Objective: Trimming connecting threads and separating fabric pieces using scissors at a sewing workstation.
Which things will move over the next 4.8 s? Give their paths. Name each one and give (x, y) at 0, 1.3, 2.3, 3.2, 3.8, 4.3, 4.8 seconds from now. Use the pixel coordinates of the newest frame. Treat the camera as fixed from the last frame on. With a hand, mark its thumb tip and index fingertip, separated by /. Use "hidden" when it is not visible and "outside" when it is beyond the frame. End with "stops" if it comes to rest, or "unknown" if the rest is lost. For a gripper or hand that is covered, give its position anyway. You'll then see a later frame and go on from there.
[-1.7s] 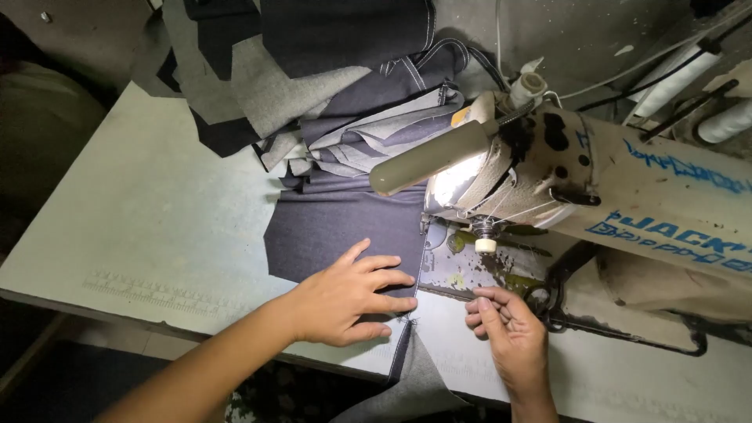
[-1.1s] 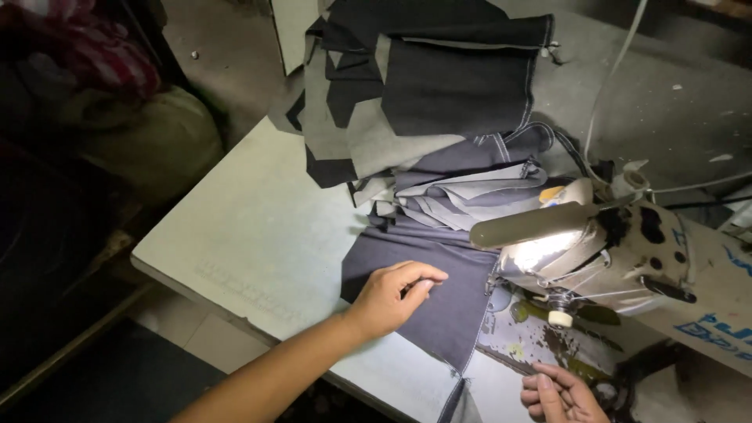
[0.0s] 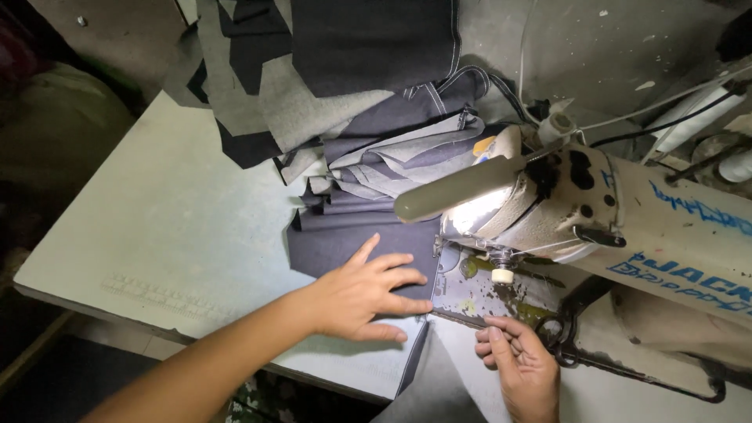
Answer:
dark denim pocket piece: (358, 253) (370, 231) (360, 206) (360, 206) (360, 206) hidden hidden
dark denim pocket piece: (432, 388) (353, 341) (336, 318) (350, 299) (350, 274) (357, 252) (366, 221)
left hand: (406, 340)/(432, 308) (368, 293)/(384, 251) (419, 323)/(431, 284) (412, 307)/(428, 289) (393, 325)/(421, 325) (391, 284)/(418, 299) (400, 239)/(429, 259)
right hand: (493, 331)/(487, 320) (340, 419)/(311, 373) unknown

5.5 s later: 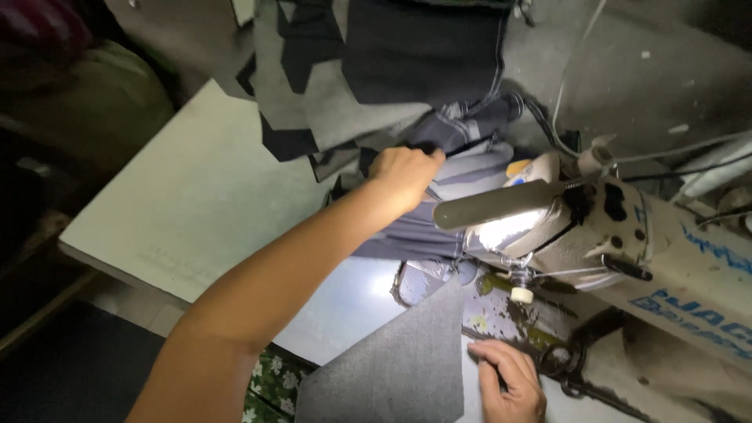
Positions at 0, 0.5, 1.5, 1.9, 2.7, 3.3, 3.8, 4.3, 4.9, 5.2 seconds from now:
dark denim pocket piece: (394, 364) (394, 364) (395, 326) (396, 313) (378, 308) (385, 273) (404, 256) (413, 219) (418, 199) (421, 218)
dark denim pocket piece: hidden hidden hidden hidden hidden (435, 391) (435, 391) (435, 391) (481, 376) (512, 378)
bunch of stitched denim pieces: (452, 147) (405, 70) (414, 112) stops
left hand: (431, 203)/(435, 151) outside unknown
right hand: (485, 362)/(470, 350) (484, 361)/(468, 350) (487, 357)/(470, 347) (490, 344)/(473, 326) (495, 303)/(472, 287) (454, 365)/(431, 354) (463, 348)/(435, 322) (476, 316)/(447, 290) outside (545, 415)/(561, 395)

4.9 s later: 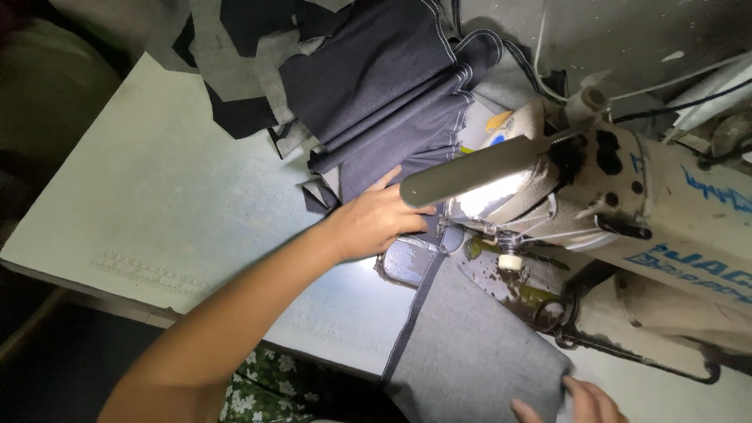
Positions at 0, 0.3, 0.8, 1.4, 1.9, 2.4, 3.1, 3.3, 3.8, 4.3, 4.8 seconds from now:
dark denim pocket piece: (388, 170) (385, 199) (385, 199) (385, 199) (385, 199) (385, 199) (385, 199) (385, 199) hidden hidden hidden
dark denim pocket piece: (476, 347) (504, 360) (332, 329) (340, 302) (346, 289) (349, 259) (379, 216) (379, 202) (375, 178) (399, 169) (399, 169)
dark denim pocket piece: hidden hidden hidden hidden hidden (421, 394) (421, 394) (467, 348) (475, 343) (353, 326) (369, 275)
left hand: (397, 221)/(430, 231) (398, 268)/(415, 254) (239, 222)/(246, 186) (426, 321)/(441, 265) (403, 311)/(427, 300) (401, 304)/(423, 293) (404, 244)/(428, 258) (409, 229)/(429, 246) (396, 210)/(421, 211) (306, 264)/(341, 261) (311, 222)/(342, 164)
right hand: (520, 403)/(557, 381) (543, 380)/(559, 358) (435, 336)/(419, 316) (480, 267)/(442, 251) (485, 301)/(462, 285) (490, 316)/(469, 300) (527, 345)/(511, 329) (538, 369)/(539, 352) (535, 369)/(551, 351) (408, 357)/(409, 343) (476, 375)/(401, 329)

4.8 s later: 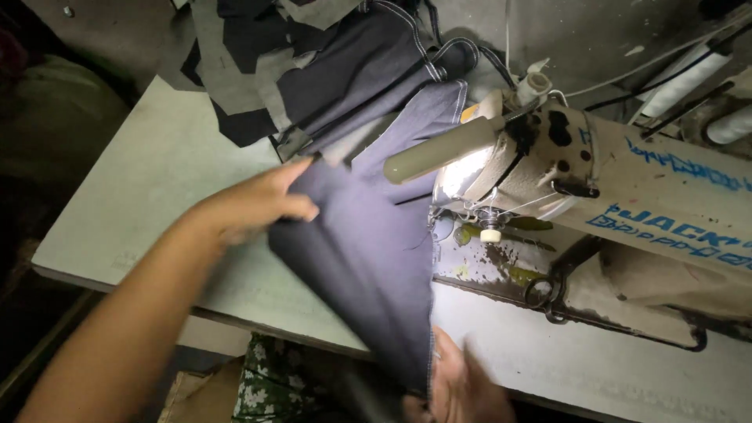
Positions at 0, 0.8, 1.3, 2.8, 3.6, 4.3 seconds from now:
dark denim pocket piece: (364, 258) (332, 280) (342, 274) (350, 263) (358, 278) (352, 233)
bunch of stitched denim pieces: (353, 65) (353, 65) (353, 65) (315, 14) (316, 50) (316, 50)
left hand: (310, 210)/(336, 161) (420, 295)/(429, 248) (420, 263)/(433, 224) outside (360, 161)/(378, 165) (403, 257)/(421, 246)
right hand: (461, 336)/(397, 307) (458, 265)/(438, 242) (461, 246)/(440, 235) (439, 290)/(429, 285) (409, 316)/(411, 313) (438, 307)/(416, 288)

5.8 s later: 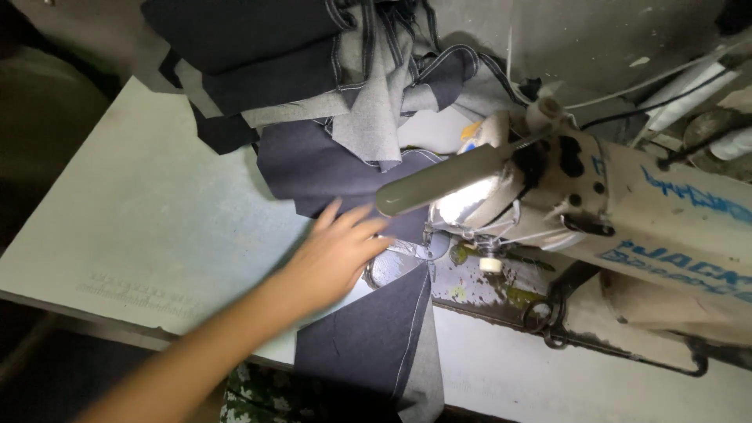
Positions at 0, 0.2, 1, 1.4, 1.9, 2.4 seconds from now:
dark denim pocket piece: (370, 341) (363, 344) (337, 337) (367, 325) hidden hidden
left hand: (371, 259)/(392, 243) (325, 362)/(323, 294) (331, 226)/(309, 235) (402, 346)/(426, 303) unknown

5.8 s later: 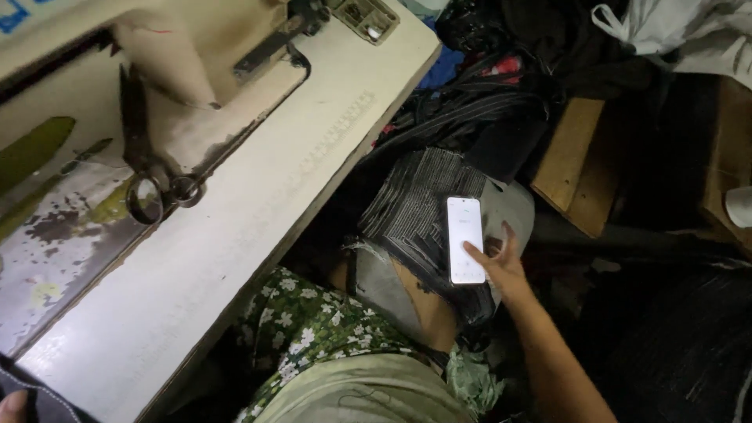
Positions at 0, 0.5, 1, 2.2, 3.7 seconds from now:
right hand: (462, 244)/(508, 224) (445, 253)/(495, 216) (446, 249)/(483, 209) outside outside

